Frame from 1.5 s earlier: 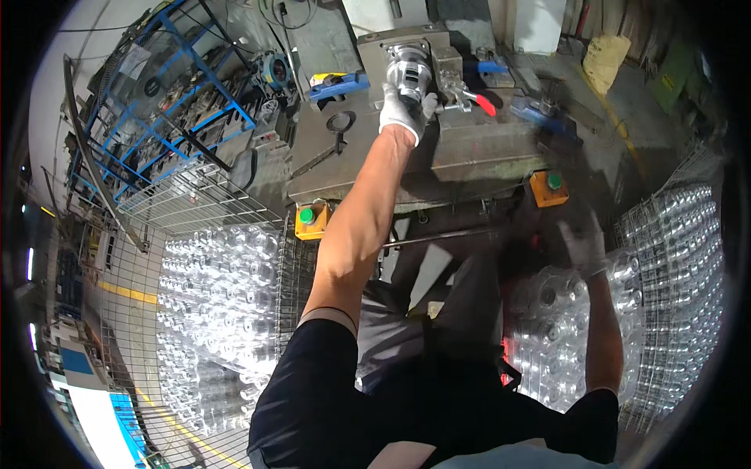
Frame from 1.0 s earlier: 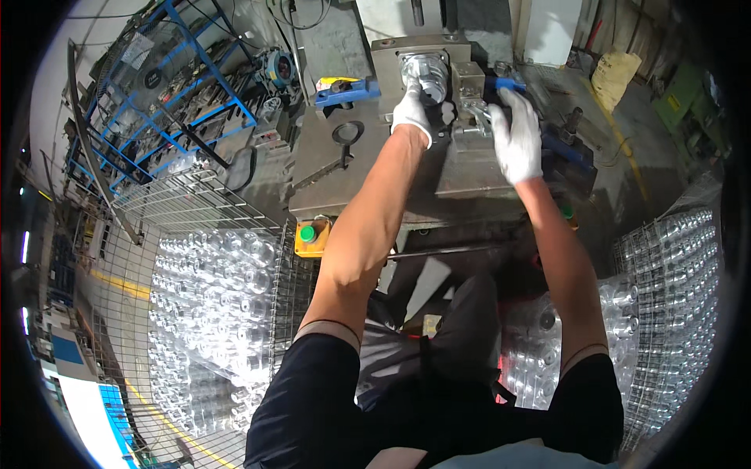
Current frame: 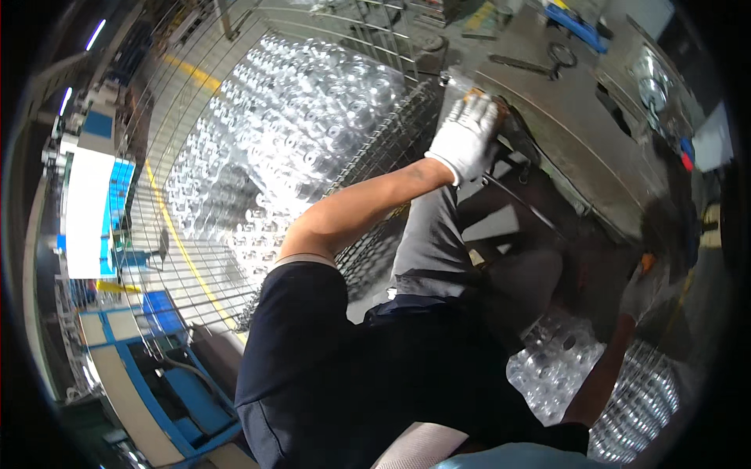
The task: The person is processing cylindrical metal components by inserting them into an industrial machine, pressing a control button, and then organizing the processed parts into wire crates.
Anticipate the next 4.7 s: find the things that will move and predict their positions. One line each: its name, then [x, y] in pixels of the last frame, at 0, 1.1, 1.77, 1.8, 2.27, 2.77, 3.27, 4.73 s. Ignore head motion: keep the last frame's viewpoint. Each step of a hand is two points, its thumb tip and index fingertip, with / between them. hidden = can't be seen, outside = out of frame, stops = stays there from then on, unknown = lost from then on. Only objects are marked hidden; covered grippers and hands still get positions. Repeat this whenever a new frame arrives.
shiny metal cylindrical housing: [651, 80] [651, 80] [661, 88] [660, 86] [634, 126] [592, 439] hidden hidden
shiny metal cylindrical housing: hidden [247, 109] [336, 96] [347, 103] [437, 161] [528, 222] [594, 216] [657, 108]
red-handled toggle clamp: [685, 159] [695, 185] [686, 187] [686, 187] [686, 187] [686, 187] hidden [685, 196]
left hand: [494, 147]/[492, 104] [249, 106]/[242, 102] [309, 106]/[324, 95] [320, 112]/[334, 100] [407, 153]/[429, 138] [509, 202]/[516, 186] [579, 192]/[590, 189] [644, 83]/[651, 101]
right hand: [643, 264]/[660, 255] [690, 200]/[711, 187] [650, 91]/[674, 111] [645, 81]/[672, 105] [625, 134]/[650, 141] [593, 430]/[594, 438] [571, 422]/[579, 428] [702, 168]/[694, 163]

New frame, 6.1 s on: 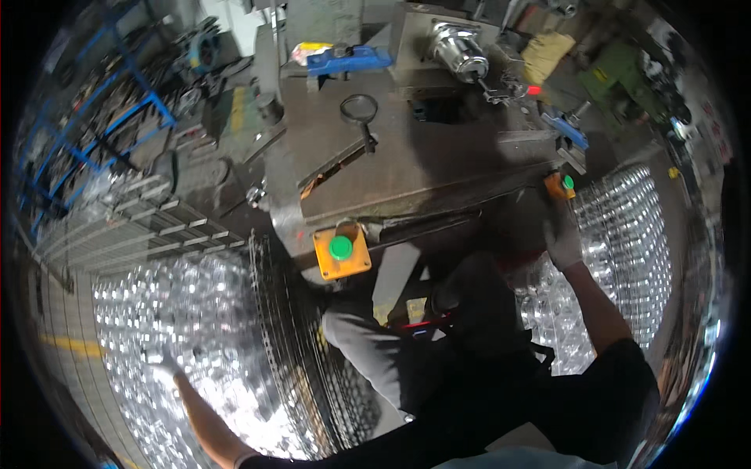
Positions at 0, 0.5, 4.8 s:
shiny metal cylindrical housing: hidden [136, 350] [454, 51]
left hand: [165, 344]/[145, 359] [135, 339]/[127, 354] [365, 262]/[330, 231]
right hand: [548, 223]/[560, 195] [536, 96]/[536, 83] [550, 181]/[554, 161]

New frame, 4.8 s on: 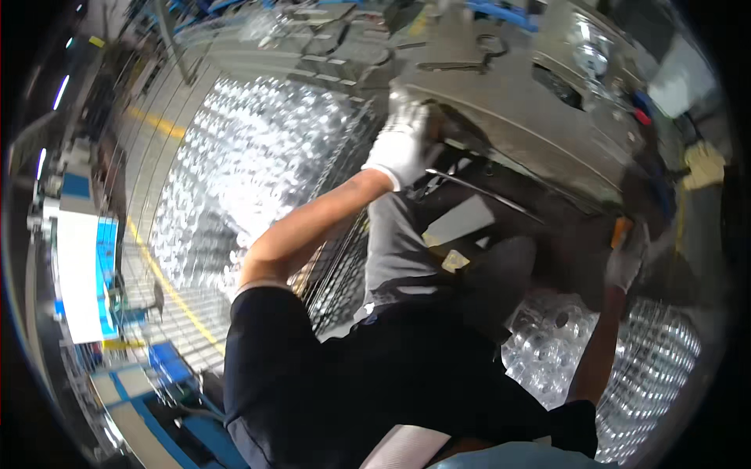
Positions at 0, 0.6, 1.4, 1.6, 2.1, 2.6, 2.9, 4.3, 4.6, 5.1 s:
shiny metal cylindrical housing: [590, 49] [590, 49] [590, 49] [590, 49] [585, 53] [599, 396] [557, 443] hidden hidden hidden
shiny metal cylindrical housing: hidden hidden [244, 116] [267, 105] [334, 185] [447, 208] [496, 208] [582, 59] [565, 37] [589, 49]
red-handled toggle clamp: [640, 116] [640, 116] [640, 148] [637, 137] [637, 137] [637, 137] [637, 137] [637, 137] [637, 137] [635, 122]
left hand: [432, 144]/[421, 105] [310, 131]/[295, 125] [248, 112]/[233, 112] [260, 107]/[248, 105] [299, 184]/[325, 170] [424, 198]/[430, 176] [473, 189]/[489, 179] [569, 65]/[587, 65] [552, 44]/[562, 49] [587, 53]/[569, 70]
right hand: [623, 227]/[637, 215] [608, 262]/[632, 251] [638, 162]/[643, 167] [590, 99]/[614, 101] [560, 51]/[588, 60] [596, 386]/[604, 393] [553, 441]/[564, 448] [605, 286]/[630, 272] [614, 193]/[637, 177] [647, 91]/[646, 94]

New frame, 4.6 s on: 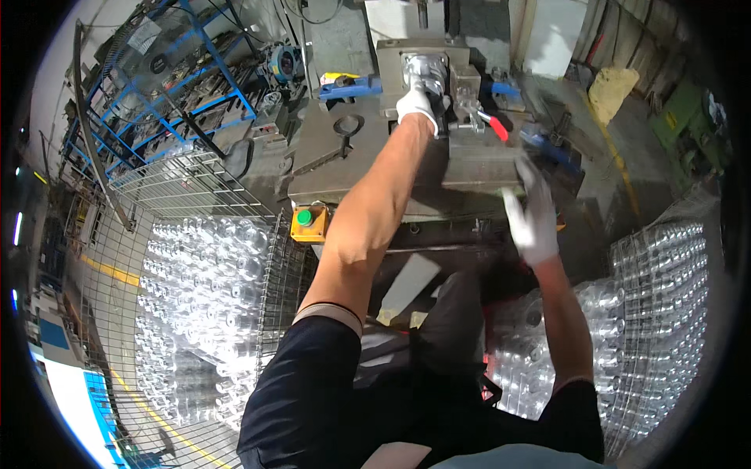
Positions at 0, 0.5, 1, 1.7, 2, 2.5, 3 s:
shiny metal cylindrical housing: [426, 74] [438, 75] [425, 77] [425, 77] [425, 77] [425, 77] [443, 71]
shiny metal cylindrical housing: hidden hidden hidden hidden [204, 227] [202, 245] [250, 289]
red-handled toggle clamp: [496, 127] [508, 112] [499, 105] [499, 105] [499, 105] [519, 131] [519, 134]
left hand: [419, 87]/[427, 86] [435, 81]/[431, 106] [338, 241]/[312, 210] [221, 229]/[199, 231] [213, 226]/[198, 223] [200, 241]/[193, 245] [232, 298]/[244, 283]
right hand: [507, 191]/[523, 162] [505, 76]/[511, 78] [547, 213]/[557, 194] [534, 242]/[550, 213] [527, 184]/[536, 152] [520, 157]/[535, 158] [428, 73]/[457, 73]

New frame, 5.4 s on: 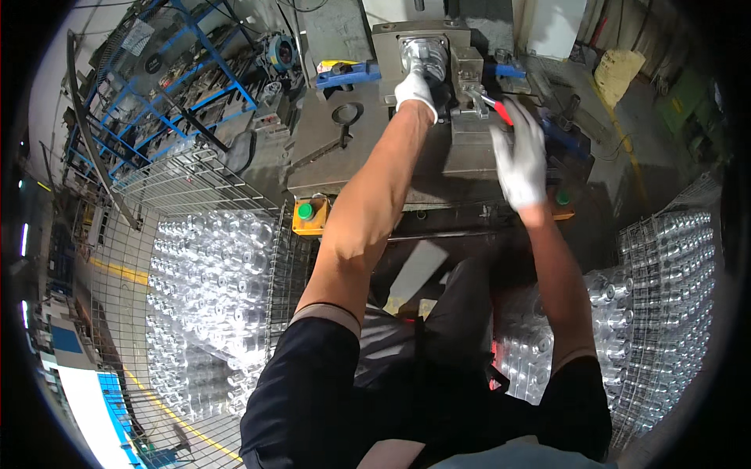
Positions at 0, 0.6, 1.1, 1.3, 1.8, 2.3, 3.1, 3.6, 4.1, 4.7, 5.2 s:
shiny metal cylindrical housing: [425, 61] [374, 54] [374, 54] [374, 54] [374, 54] [374, 54] [376, 128] [617, 294] hidden hidden hidden
shiny metal cylindrical housing: hidden hidden hidden hidden [167, 269] [154, 268] [279, 297] [332, 289] [354, 223] [372, 61] [385, 51]
red-handled toggle clamp: [501, 111] [501, 111] [501, 111] [501, 111] [501, 111] [501, 102] [478, 103] stops
left hand: [397, 61]/[408, 67] [324, 179]/[308, 162] [302, 248]/[275, 221] [238, 260]/[227, 254] [176, 267]/[160, 270] [151, 272]/[147, 276] [251, 313]/[262, 289] [303, 291]/[321, 270] [340, 234]/[354, 210] [349, 76]/[361, 62] [383, 61]/[385, 56]
right hand: [479, 126]/[494, 99] [514, 152]/[520, 133] [535, 190]/[544, 167] [559, 231]/[574, 212] [502, 120]/[509, 81] [495, 132]/[506, 128] [361, 132]/[393, 111] [605, 294]/[625, 285] [592, 304]/[610, 287] [532, 258]/[542, 231] [506, 187]/[520, 159]

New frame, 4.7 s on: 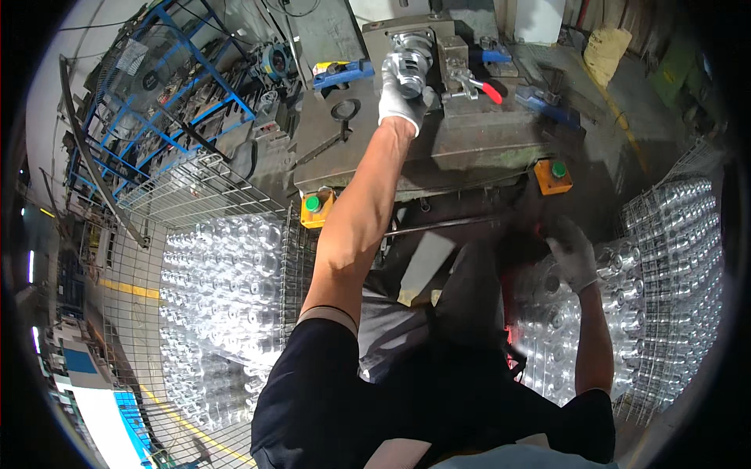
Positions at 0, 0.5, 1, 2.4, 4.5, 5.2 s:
shiny metal cylindrical housing: [410, 64] [419, 57] [434, 58] [481, 51] [626, 315] [612, 304]
shiny metal cylindrical housing: hidden hidden hidden hidden [384, 249] [411, 115]
red-handled toggle clamp: [490, 91] [490, 91] [502, 81] stops
left hand: [390, 76]/[401, 64] [418, 66]/[420, 61] [419, 54]/[443, 62] [228, 241]/[210, 247] [358, 247]/[379, 234] [387, 115]/[406, 106]
right hand: [552, 241]/[560, 216] [525, 169]/[537, 146] [501, 50]/[501, 58] [546, 219]/[562, 190] [619, 316]/[633, 310] [608, 309]/[623, 298]

